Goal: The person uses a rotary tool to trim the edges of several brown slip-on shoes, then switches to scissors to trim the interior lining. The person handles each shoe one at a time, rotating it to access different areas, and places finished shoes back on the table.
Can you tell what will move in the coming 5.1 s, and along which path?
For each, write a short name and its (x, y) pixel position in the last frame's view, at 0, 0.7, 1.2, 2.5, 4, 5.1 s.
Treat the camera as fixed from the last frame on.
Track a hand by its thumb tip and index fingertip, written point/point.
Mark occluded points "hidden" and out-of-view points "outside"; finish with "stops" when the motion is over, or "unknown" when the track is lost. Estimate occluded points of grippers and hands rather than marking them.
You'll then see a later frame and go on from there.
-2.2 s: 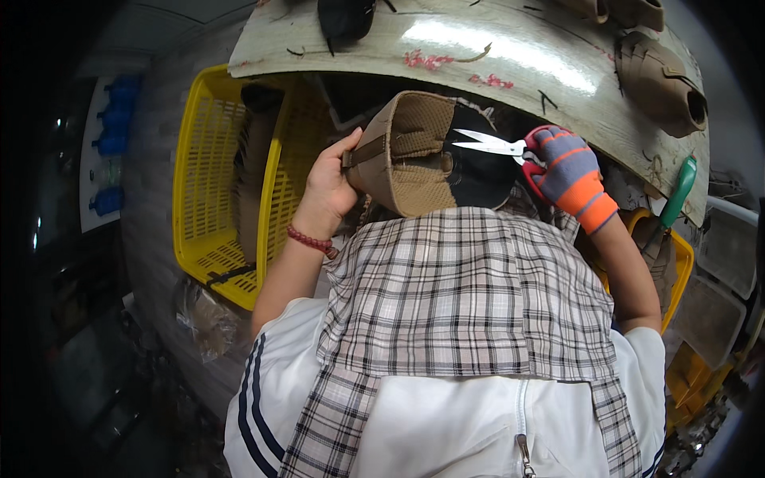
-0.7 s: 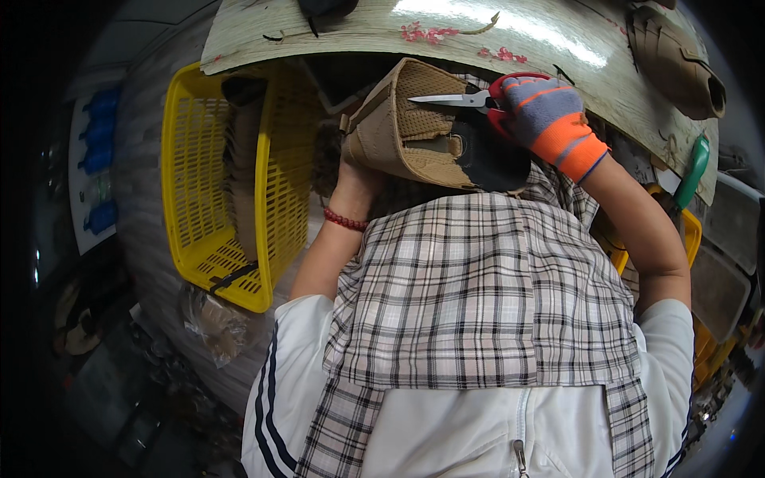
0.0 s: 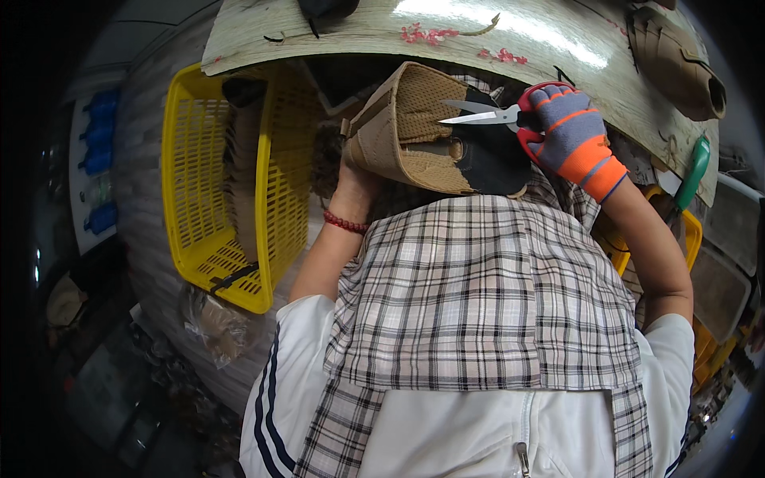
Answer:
red-handled scissors: (509, 116) (514, 129) (499, 157) (439, 155) (443, 161) (455, 157)
brown shoe upper with black toe lining: (424, 131) (425, 130) (415, 133) (403, 148) stops
left hand: (368, 117)/(385, 112) (371, 112)/(376, 127) (366, 157)/(369, 144) (367, 173)/(372, 162) (372, 180)/(374, 164) (357, 156)/(372, 152)
right hand: (526, 129)/(528, 100) (534, 139)/(537, 118) (517, 172)/(521, 149) (458, 163)/(462, 141) (466, 178)/(478, 158) (470, 169)/(491, 159)

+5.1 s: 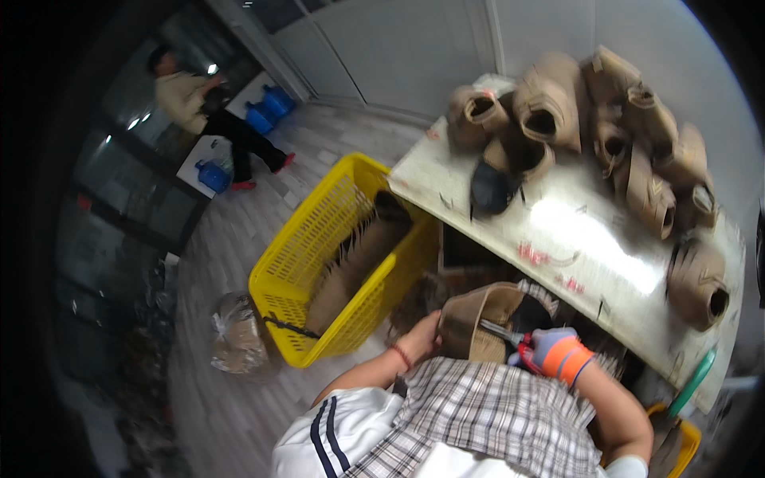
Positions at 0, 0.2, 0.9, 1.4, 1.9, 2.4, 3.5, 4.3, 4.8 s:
red-handled scissors: (516, 341) (527, 336) (611, 319) (643, 369) (650, 357) (649, 383) (657, 372) (631, 316) (563, 279)
brown shoe upper with black toe lining: (484, 323) (491, 317) (549, 330) (588, 370) (592, 369) (596, 375) (594, 373) (575, 332) (518, 311)
left hand: (452, 310)/(463, 313) (455, 309)/(468, 314) (527, 304)/(522, 302) (586, 334)/(588, 329) (586, 341)/(590, 335) (591, 350)/(594, 338) (584, 353)/(590, 338) (548, 292)/(559, 287) (509, 280)/(524, 274)
right hand: (522, 352)/(539, 351) (521, 351)/(544, 343) (576, 339)/(578, 326) (627, 367)/(626, 366) (626, 369)/(627, 356) (629, 419)/(664, 389) (649, 398)/(675, 381) (605, 325)/(616, 314) (526, 304)/(538, 292)

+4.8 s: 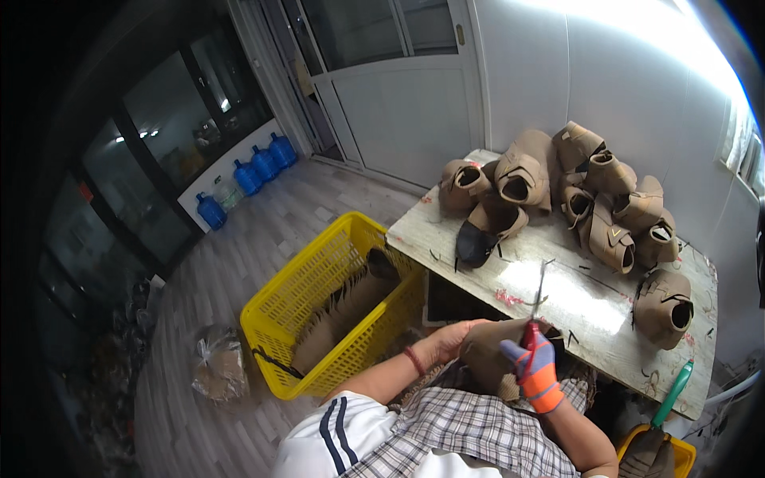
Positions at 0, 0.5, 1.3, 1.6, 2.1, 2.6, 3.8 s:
red-handled scissors: (533, 323) (526, 365) (495, 356) (494, 358) (496, 357) (506, 375) (555, 387)
brown shoe upper with black toe lining: (496, 353) (473, 351) (468, 356) (469, 355) (470, 355) (469, 355) (679, 310)
left hand: (488, 328)/(502, 325) (448, 326)/(460, 323) (445, 324)/(457, 323) (447, 324)/(459, 322) (455, 321)/(461, 318) (450, 327)/(460, 325) (693, 290)/(713, 306)
right hand: (502, 343)/(513, 334) (528, 372)/(519, 389) (500, 364)/(508, 386) (499, 370)/(505, 385) (503, 369)/(507, 384) (513, 390)/(516, 393) (555, 390)/(535, 411)

